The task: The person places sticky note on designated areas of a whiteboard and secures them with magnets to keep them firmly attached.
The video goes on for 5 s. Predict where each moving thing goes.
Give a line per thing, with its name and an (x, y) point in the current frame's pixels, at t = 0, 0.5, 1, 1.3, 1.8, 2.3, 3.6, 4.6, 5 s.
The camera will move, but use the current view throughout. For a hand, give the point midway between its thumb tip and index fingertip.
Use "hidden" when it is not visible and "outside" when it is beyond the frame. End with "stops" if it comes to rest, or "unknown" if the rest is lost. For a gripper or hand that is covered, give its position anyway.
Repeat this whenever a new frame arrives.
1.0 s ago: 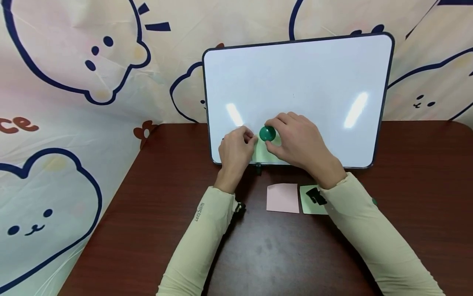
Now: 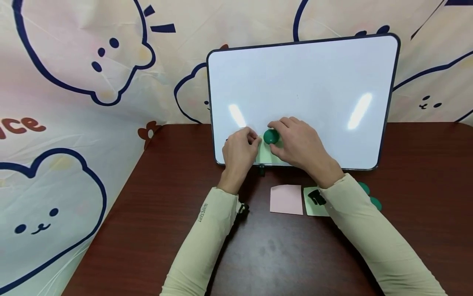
left hand: (254, 139) (254, 138) (254, 138) (254, 138) (254, 137) (253, 138) (254, 139) (261, 163) (267, 188)
right hand: (266, 137) (265, 139) (265, 139) (265, 139) (266, 140) (266, 140) (272, 156) (300, 204) (331, 197)

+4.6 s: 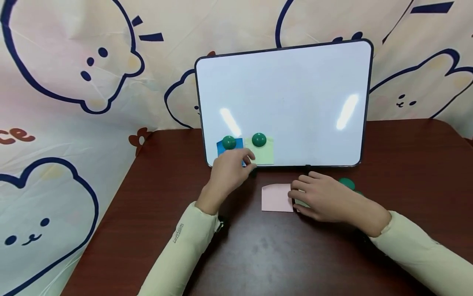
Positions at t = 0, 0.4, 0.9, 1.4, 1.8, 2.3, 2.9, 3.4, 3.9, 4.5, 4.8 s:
pink sticky note: (277, 198) (277, 198) (277, 198) (279, 198) (279, 199) (280, 200) (279, 200) (276, 203) (274, 195) (272, 179) (278, 183)
left hand: (250, 163) (257, 187) (261, 189) (262, 191) (263, 191) (263, 191) (263, 191) (262, 188) (259, 181) (255, 168) (260, 171)
right hand: (289, 201) (318, 194) (338, 190) (337, 190) (337, 189) (337, 190) (338, 191) (339, 189) stops

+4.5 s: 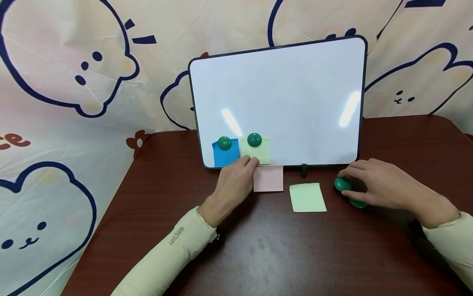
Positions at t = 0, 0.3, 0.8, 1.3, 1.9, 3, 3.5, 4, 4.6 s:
pink sticky note: (268, 179) (274, 183) (272, 181) (275, 176) (285, 173) (289, 155) (289, 151) stops
left hand: (250, 168) (255, 171) (256, 170) (259, 167) (270, 160) (272, 145) (273, 141) stops

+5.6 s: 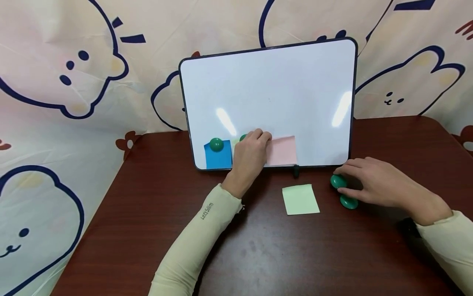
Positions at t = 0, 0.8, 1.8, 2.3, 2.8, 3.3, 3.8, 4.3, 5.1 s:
round green magnet: (338, 181) (338, 180) (333, 173) (329, 169) (327, 165) (322, 162) (318, 160) (313, 158) (302, 155)
right hand: (334, 185) (334, 184) (329, 176) (325, 173) (323, 169) (316, 165) (314, 162) (308, 159) (297, 158)

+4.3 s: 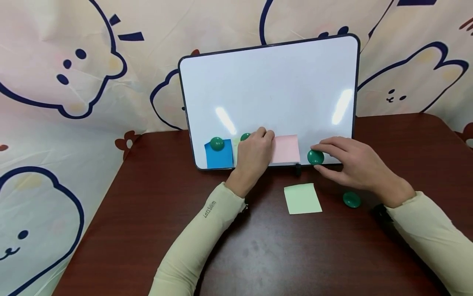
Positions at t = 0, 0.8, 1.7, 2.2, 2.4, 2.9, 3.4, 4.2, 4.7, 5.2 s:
round green magnet: (316, 157) (304, 154) (297, 150) (293, 146) (291, 145) (287, 141) (283, 141) stops
right hand: (310, 158) (298, 157) (292, 153) (288, 149) (286, 148) (282, 144) (279, 144) (277, 144) (280, 139) (294, 147)

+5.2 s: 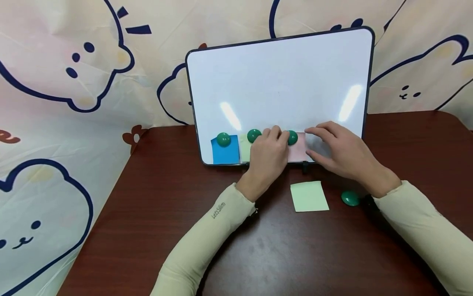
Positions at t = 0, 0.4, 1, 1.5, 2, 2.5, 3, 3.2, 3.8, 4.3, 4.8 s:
light green sticky note: (309, 197) (309, 197) (309, 197) (310, 196) (312, 197) (303, 202) (304, 196) (304, 195) (306, 183) (309, 178) (309, 177)
left hand: (282, 139) (290, 167) (285, 182) (288, 188) (289, 191) (288, 185) (285, 179) (284, 179) (289, 169) (292, 164) (290, 163)
right hand: (302, 144) (311, 165) (330, 192) (336, 202) (341, 200) (340, 199) stops

